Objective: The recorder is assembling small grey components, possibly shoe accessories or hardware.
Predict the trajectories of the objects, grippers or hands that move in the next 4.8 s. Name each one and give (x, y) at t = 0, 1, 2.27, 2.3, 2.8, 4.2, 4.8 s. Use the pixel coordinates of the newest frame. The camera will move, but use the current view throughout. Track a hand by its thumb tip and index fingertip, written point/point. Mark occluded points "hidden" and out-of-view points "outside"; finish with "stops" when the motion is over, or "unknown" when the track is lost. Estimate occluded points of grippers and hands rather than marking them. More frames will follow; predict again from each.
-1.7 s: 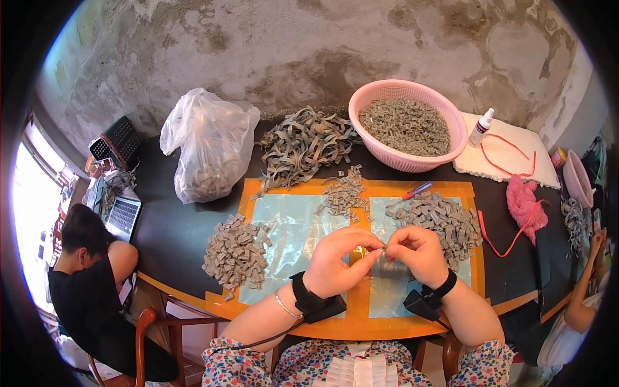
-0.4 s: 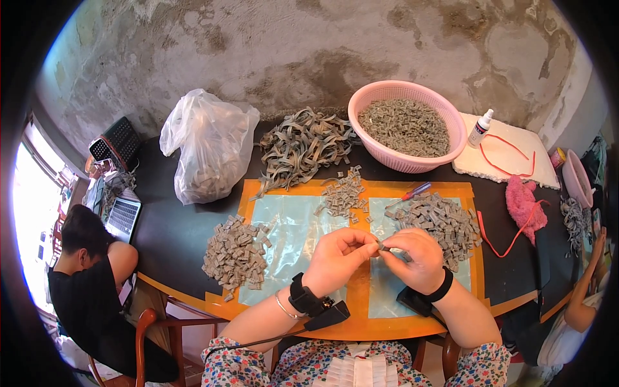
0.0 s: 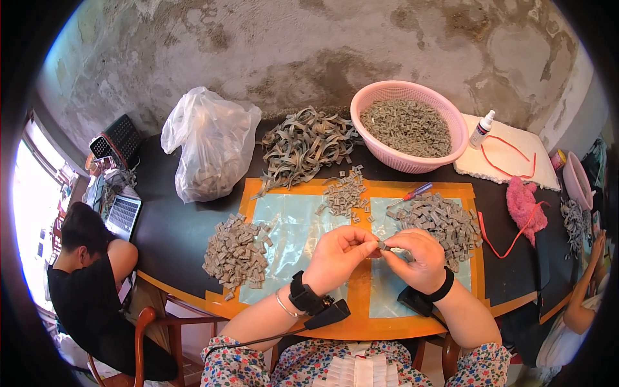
left hand: (373, 245)/(375, 242) (373, 243)/(371, 246) (292, 187)/(275, 154) (297, 185)/(277, 153) (293, 176)/(285, 160) (369, 234)/(368, 238) (354, 232)/(351, 225)

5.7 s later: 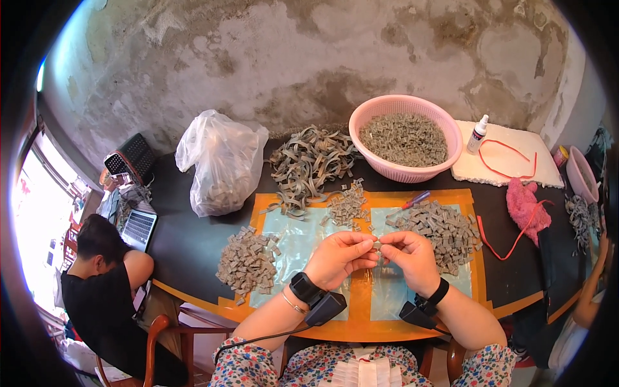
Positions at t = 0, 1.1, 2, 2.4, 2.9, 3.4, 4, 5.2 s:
grey fabric strap: (378, 249) (378, 252) (381, 262) (381, 262) (386, 251) (383, 263) stops
small grey buckle: (375, 243) (377, 249) (380, 261) (380, 261) (372, 258) (380, 262) stops
left hand: (364, 243)/(372, 239) (370, 251)/(374, 245) (374, 268)/(373, 257) (374, 269)/(375, 260) (371, 266)/(373, 253) (373, 270)/(377, 258) (376, 271)/(379, 262) (371, 271)/(374, 262)
right hand: (385, 249)/(382, 240) (382, 254)/(381, 252) (387, 262)/(386, 258) (387, 262)/(390, 259) (401, 257)/(390, 247) (398, 258)/(391, 262) (388, 270)/(388, 270) (383, 266)/(383, 267)

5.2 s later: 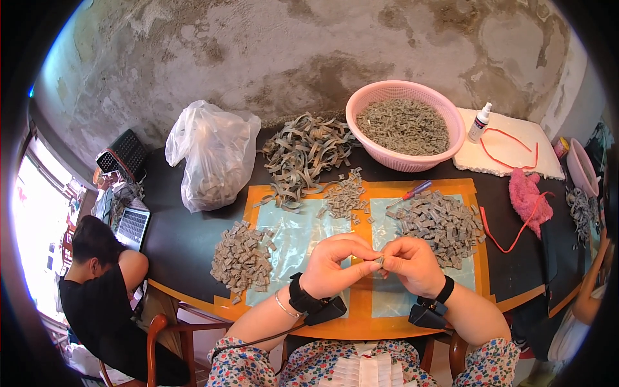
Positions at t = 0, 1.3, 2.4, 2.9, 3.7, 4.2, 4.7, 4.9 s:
grey fabric strap: (380, 261) (379, 244) (380, 252) (377, 257) (383, 259) (375, 252) stops
small grey buckle: (379, 260) (372, 244) hidden hidden hidden hidden hidden hidden
left hand: (372, 267)/(376, 258) (367, 253)/(365, 242) (372, 250)/(377, 254) (369, 255)/(380, 260) (370, 261)/(374, 258) (370, 252)/(372, 246) stops
right hand: (385, 262)/(384, 263) (392, 243)/(388, 243) (385, 254)/(389, 251) (386, 249)/(380, 249) (386, 259)/(382, 260) (379, 255)/(381, 254) (382, 253)/(385, 250) (384, 253)/(386, 251)

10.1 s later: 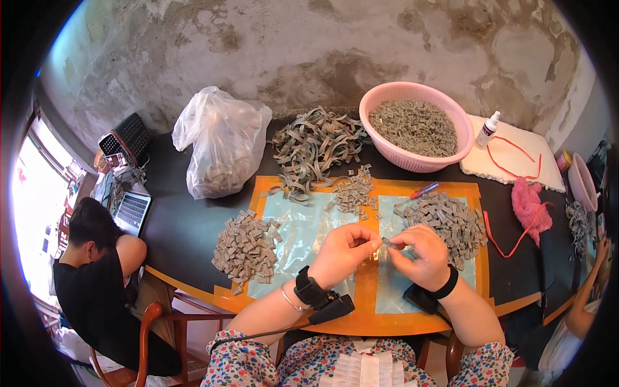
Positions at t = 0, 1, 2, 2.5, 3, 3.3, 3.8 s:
grey fabric strap: (387, 242) (387, 239) (381, 236) (275, 224) hidden hidden hidden
left hand: (378, 245)/(378, 244) (374, 242)/(375, 240) (372, 238)/(371, 231) (270, 220)/(268, 217) (297, 215)/(295, 207) (304, 205)/(299, 202) (370, 244)/(367, 242)
right hand: (394, 252)/(399, 244) (393, 248)/(393, 242) (387, 249)/(383, 239) (378, 256)/(374, 248) (377, 258)/(373, 252) (378, 260)/(374, 254) (380, 251)/(375, 238)

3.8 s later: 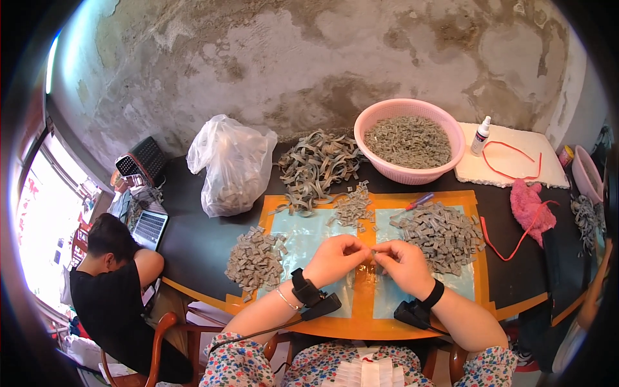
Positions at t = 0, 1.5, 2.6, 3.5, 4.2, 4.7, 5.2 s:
left hand: (367, 254)/(365, 253) (366, 247)/(369, 238) (368, 251)/(371, 246) (375, 260)/(372, 250) (378, 268)/(375, 254) (380, 272)/(379, 258) (370, 261)/(366, 250)
right hand: (376, 260)/(372, 248) (387, 249)/(382, 242) (384, 253)/(379, 250) (385, 251)/(381, 254) (385, 257)/(380, 254) (386, 260)/(389, 252) (397, 254)/(388, 248)

